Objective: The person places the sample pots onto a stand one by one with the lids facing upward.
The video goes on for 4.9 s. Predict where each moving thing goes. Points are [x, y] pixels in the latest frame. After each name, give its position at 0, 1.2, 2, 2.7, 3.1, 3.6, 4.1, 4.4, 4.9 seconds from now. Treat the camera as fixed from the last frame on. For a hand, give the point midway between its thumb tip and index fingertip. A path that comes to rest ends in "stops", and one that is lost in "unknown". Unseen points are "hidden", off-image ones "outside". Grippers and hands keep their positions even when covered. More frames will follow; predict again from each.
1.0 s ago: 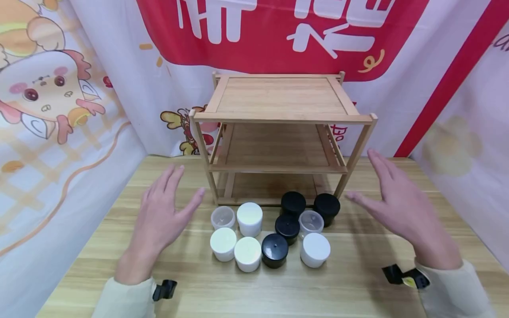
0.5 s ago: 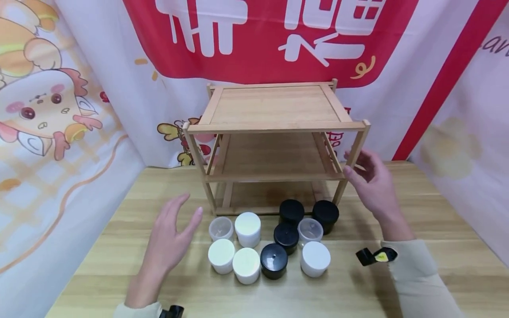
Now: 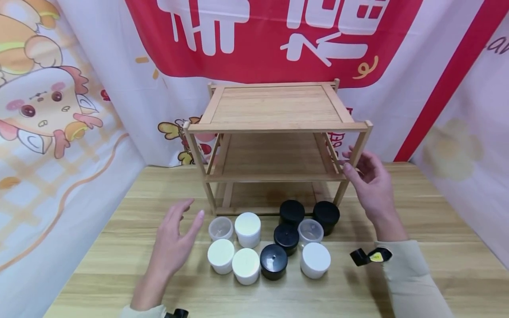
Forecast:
clear plastic sample pot: [222, 231] [222, 231] [220, 229] [216, 228] [220, 228] [223, 227] [221, 228] [219, 226] [201, 217]
left hand: [195, 205] [216, 220] [217, 222] [211, 224] [210, 227] [214, 227] [214, 228] [211, 226] [194, 216]

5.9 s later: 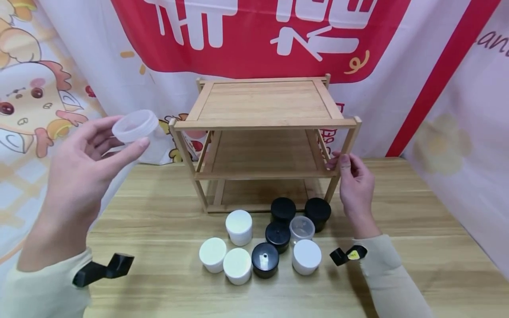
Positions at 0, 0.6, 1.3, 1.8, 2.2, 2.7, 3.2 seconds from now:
clear plastic sample pot: [139, 133] [208, 89] [267, 80] [290, 75] [302, 71] [307, 72] [305, 77]
left hand: [137, 133] [204, 83] [262, 74] [286, 70] [300, 63] [307, 60] [306, 69]

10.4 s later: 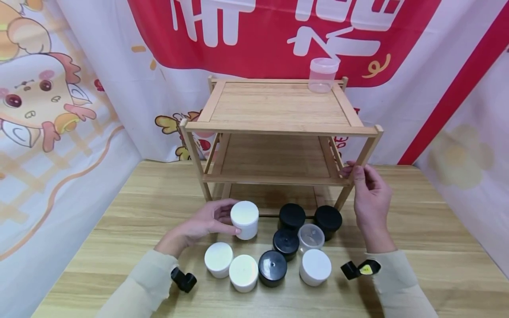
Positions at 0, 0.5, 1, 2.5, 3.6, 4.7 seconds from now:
white sample pot: [245, 220] [256, 205] [269, 187] [309, 108] [306, 95] [321, 86]
left hand: [238, 217] [250, 204] [261, 184] [301, 102] [302, 85] [317, 80]

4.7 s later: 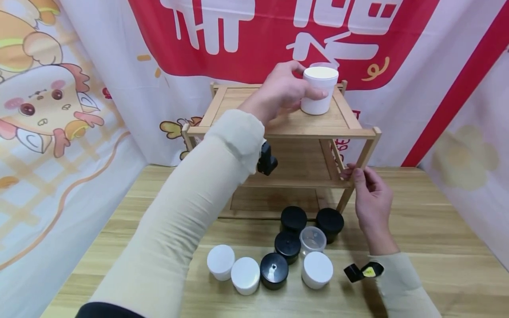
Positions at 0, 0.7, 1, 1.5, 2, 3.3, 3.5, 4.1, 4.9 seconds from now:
white sample pot: [318, 90] [326, 87] stops
left hand: [314, 84] [321, 83] [323, 81] [323, 82] [324, 82] [295, 82] [292, 91] [280, 118] [269, 167]

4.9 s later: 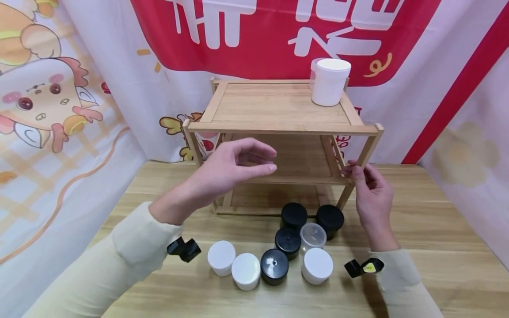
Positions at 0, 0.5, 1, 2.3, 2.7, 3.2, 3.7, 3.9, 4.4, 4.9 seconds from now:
left hand: [270, 163] [241, 189] [225, 218] [222, 251] stops

